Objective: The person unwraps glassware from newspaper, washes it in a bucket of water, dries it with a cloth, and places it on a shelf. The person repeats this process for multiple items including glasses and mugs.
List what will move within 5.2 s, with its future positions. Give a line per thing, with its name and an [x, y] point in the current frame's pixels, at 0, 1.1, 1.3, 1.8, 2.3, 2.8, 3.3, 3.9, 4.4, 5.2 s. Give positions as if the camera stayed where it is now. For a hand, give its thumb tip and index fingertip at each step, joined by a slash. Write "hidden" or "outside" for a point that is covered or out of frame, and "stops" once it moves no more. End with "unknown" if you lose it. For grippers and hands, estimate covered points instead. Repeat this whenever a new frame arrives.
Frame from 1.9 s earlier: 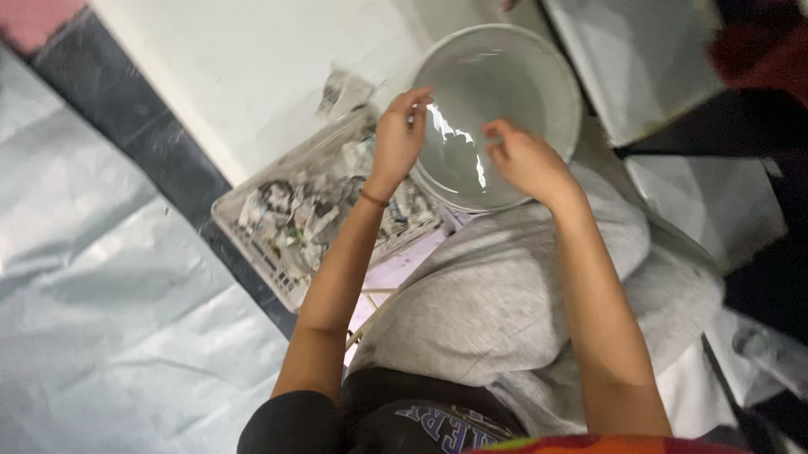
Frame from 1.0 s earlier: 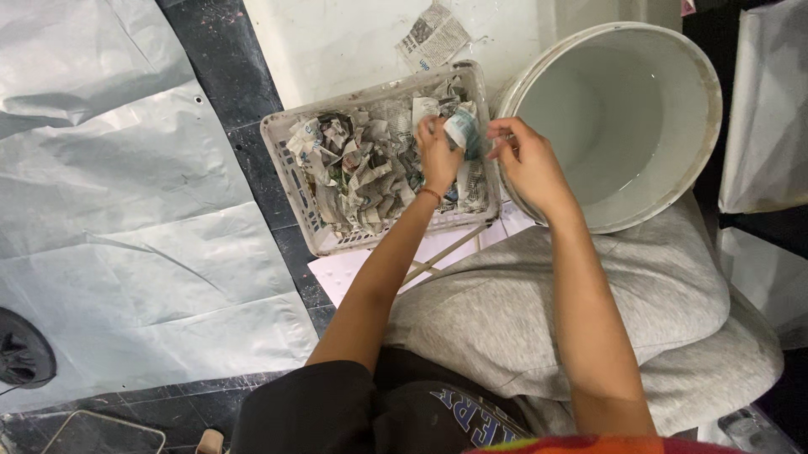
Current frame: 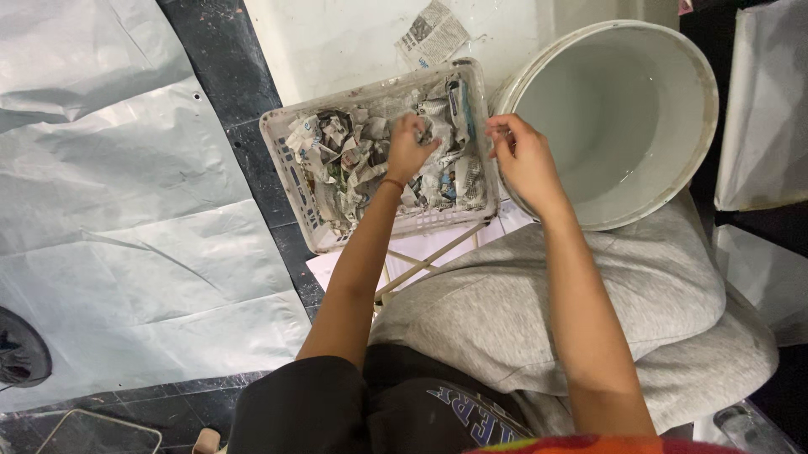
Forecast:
newspaper sheet with blue headline: [433, 170] [429, 179] [445, 185] [446, 191] [456, 138] [465, 118] [487, 127] [479, 141] [455, 146] [435, 182]
left hand: [438, 138]/[419, 129] [402, 140]/[427, 149] [411, 158]/[424, 151] [417, 177]/[430, 183] [410, 156]/[425, 159] [385, 145]/[407, 126] [418, 154]/[419, 149] [444, 197]/[437, 136] [438, 189]/[431, 137] [418, 206]/[422, 153]
right hand: [495, 135]/[491, 122] [452, 170]/[449, 171] [478, 147]/[472, 166] [504, 141]/[495, 151] [430, 208]/[447, 168] [440, 197]/[457, 151] [440, 192]/[458, 141] [438, 203]/[459, 151] [436, 185]/[438, 167] [457, 171]/[459, 162]

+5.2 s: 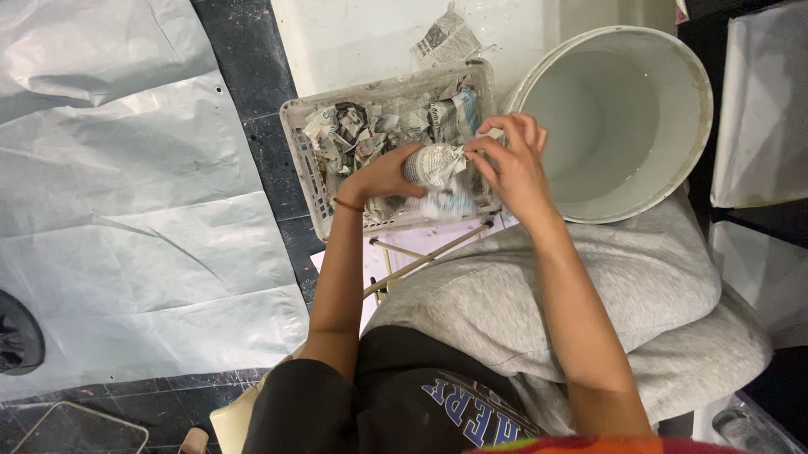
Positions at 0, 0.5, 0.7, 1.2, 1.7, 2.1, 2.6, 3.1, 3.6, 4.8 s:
clear drinking glass: hidden hidden hidden hidden hidden hidden [434, 161] [421, 179] [428, 176] [455, 148]
newspaper sheet with blue headline: [441, 174] [431, 186] [434, 179] [466, 153] [451, 156] [440, 162] [393, 138] [375, 159] [382, 153] [388, 156]
left hand: [424, 197]/[429, 146] [400, 183]/[406, 152] [380, 161]/[402, 157] [397, 145]/[409, 136] [387, 145]/[391, 135] [394, 141]/[403, 140] [360, 97]/[349, 85] [362, 182]/[366, 148] [364, 175]/[374, 144] [387, 175]/[382, 166]
right hand: [466, 160]/[469, 151] [466, 152]/[465, 136] [480, 137]/[483, 114] [409, 170]/[440, 149] [405, 157]/[416, 152] [402, 164]/[423, 141] [441, 135]/[427, 139] [401, 174]/[418, 161] [408, 169]/[434, 162] [434, 162]/[465, 121]

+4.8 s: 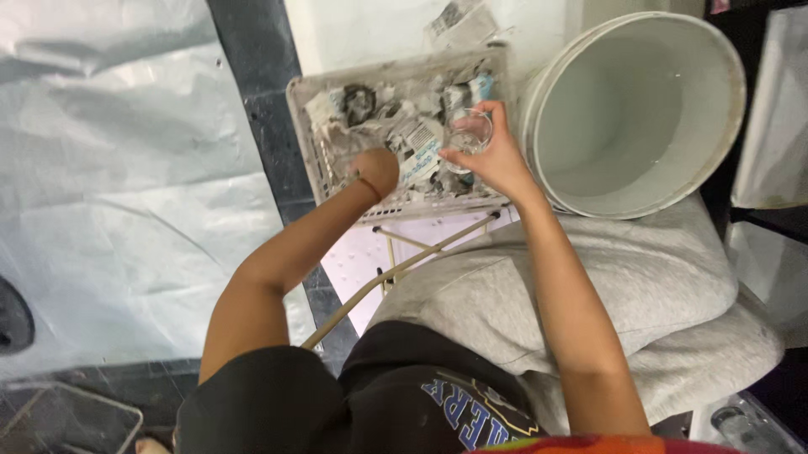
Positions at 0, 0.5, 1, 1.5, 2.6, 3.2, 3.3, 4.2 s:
clear drinking glass: [466, 139] [596, 114] [552, 134] [546, 135] [549, 137] [547, 132] [547, 131] [554, 116]
left hand: [392, 168]/[387, 159] [589, 107]/[566, 95] [543, 144]/[534, 135] [544, 136]/[533, 141] [539, 127]/[535, 125] [538, 124]/[535, 120] [539, 124]/[535, 121] [546, 81]/[541, 100]
right hand: [444, 154]/[477, 110] [581, 124]/[618, 78] [566, 142]/[579, 124] [558, 137]/[552, 151] [571, 139]/[570, 141] [564, 135]/[568, 129] [567, 134]/[573, 123] [547, 126]/[558, 95]

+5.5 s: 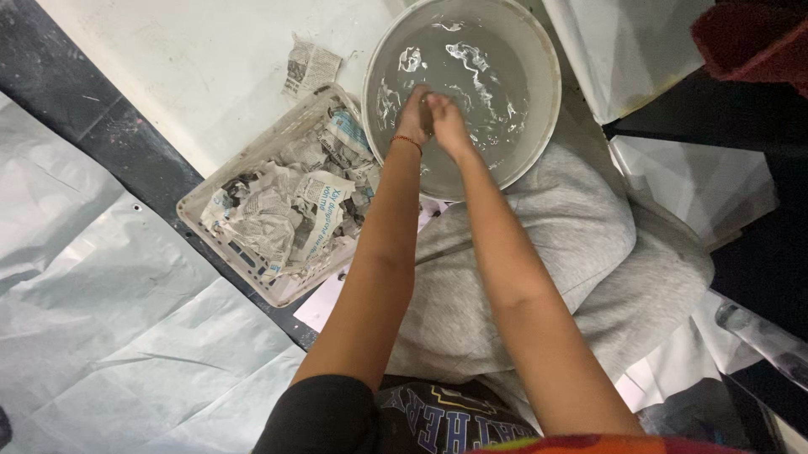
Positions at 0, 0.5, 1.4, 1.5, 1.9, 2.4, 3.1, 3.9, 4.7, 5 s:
clear drinking glass: [431, 113] [464, 108] [440, 100] [446, 98] [468, 110] [463, 90] [438, 91] [491, 100] [491, 153] [445, 169]
maroon cloth: [754, 42] [754, 42] [754, 42] [754, 42] [754, 42] [754, 42] [754, 42] outside [557, 229] [708, 170]
left hand: [423, 85]/[431, 92] [454, 93]/[447, 87] [436, 81]/[419, 76] [440, 82]/[424, 80] [459, 79]/[445, 80] [488, 104]/[451, 69] [466, 100]/[432, 60] [456, 79]/[491, 74] [460, 125]/[495, 117] [421, 139]/[452, 138]
right hand: [433, 98]/[428, 100] [486, 81]/[474, 101] [458, 80]/[448, 90] [466, 74]/[455, 96] [492, 87]/[474, 95] [488, 94]/[466, 89] [477, 59]/[466, 60] [802, 79]/outside [709, 323]/[688, 281] outside

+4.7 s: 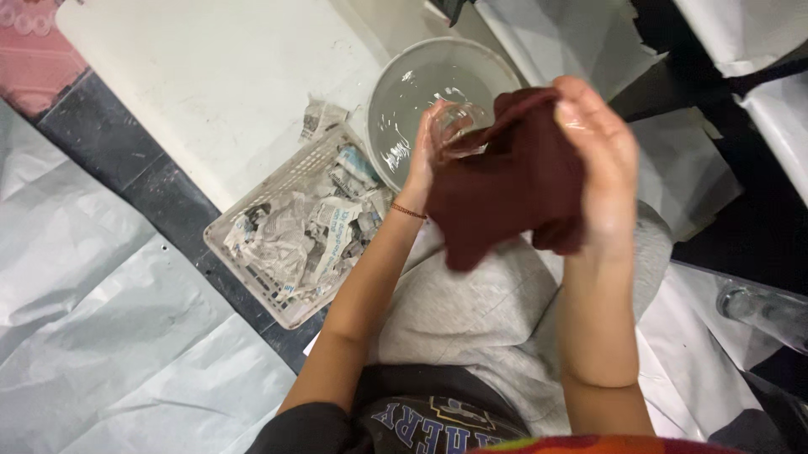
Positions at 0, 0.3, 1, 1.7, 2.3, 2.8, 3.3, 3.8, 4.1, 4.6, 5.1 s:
clear drinking glass: [457, 130] [423, 144] hidden hidden [441, 146] [424, 152] [404, 170] [379, 236] [346, 250] [349, 272] [348, 303]
maroon cloth: [511, 177] [610, 118] [447, 166] [448, 167] [473, 154] [451, 177] [503, 176] [445, 214] [400, 235] [396, 223] [406, 238]
left hand: [431, 107]/[457, 105] [404, 121]/[427, 119] [461, 170]/[458, 131] [450, 149]/[447, 118] [436, 126]/[439, 125] [416, 138]/[421, 131] [365, 135]/[381, 129] [356, 209]/[373, 208] [335, 220]/[348, 222] [326, 243]/[340, 244] [334, 275]/[338, 270]
right hand: [569, 113]/[555, 95] [700, 70]/[675, 43] [437, 179]/[462, 127] [467, 152]/[454, 141] [450, 162]/[442, 146] [448, 154]/[440, 152] [472, 192]/[460, 168] [407, 272]/[411, 254] [385, 334]/[379, 313] [343, 312]/[353, 294] [335, 343]/[336, 291]

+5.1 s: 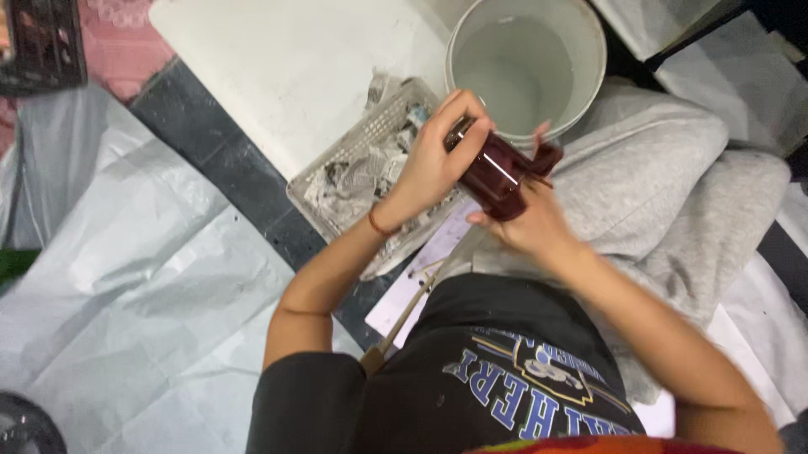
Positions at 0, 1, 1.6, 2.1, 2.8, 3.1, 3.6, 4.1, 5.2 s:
clear drinking glass: [486, 166] [491, 177] [450, 159] [485, 190] [524, 193] [532, 204] [536, 199] [537, 204] [542, 233]
maroon cloth: [499, 174] [504, 181] [521, 173] [516, 168] [545, 180] [535, 178] [518, 200] [529, 206] [548, 234]
left hand: [483, 121]/[480, 126] [482, 131]/[476, 142] [419, 134]/[431, 134] [483, 158]/[487, 142] [495, 151]/[508, 148] [473, 145]/[493, 164] [509, 224]/[505, 181] [513, 225]/[541, 191] [545, 266]/[579, 177]
right hand: [466, 218]/[467, 165] [472, 205]/[469, 167] [538, 156]/[518, 142] [490, 223]/[496, 180] [546, 183]/[545, 163] [551, 188]/[549, 167] [541, 181]/[540, 162] [537, 189]/[536, 177] [562, 207]/[574, 174]

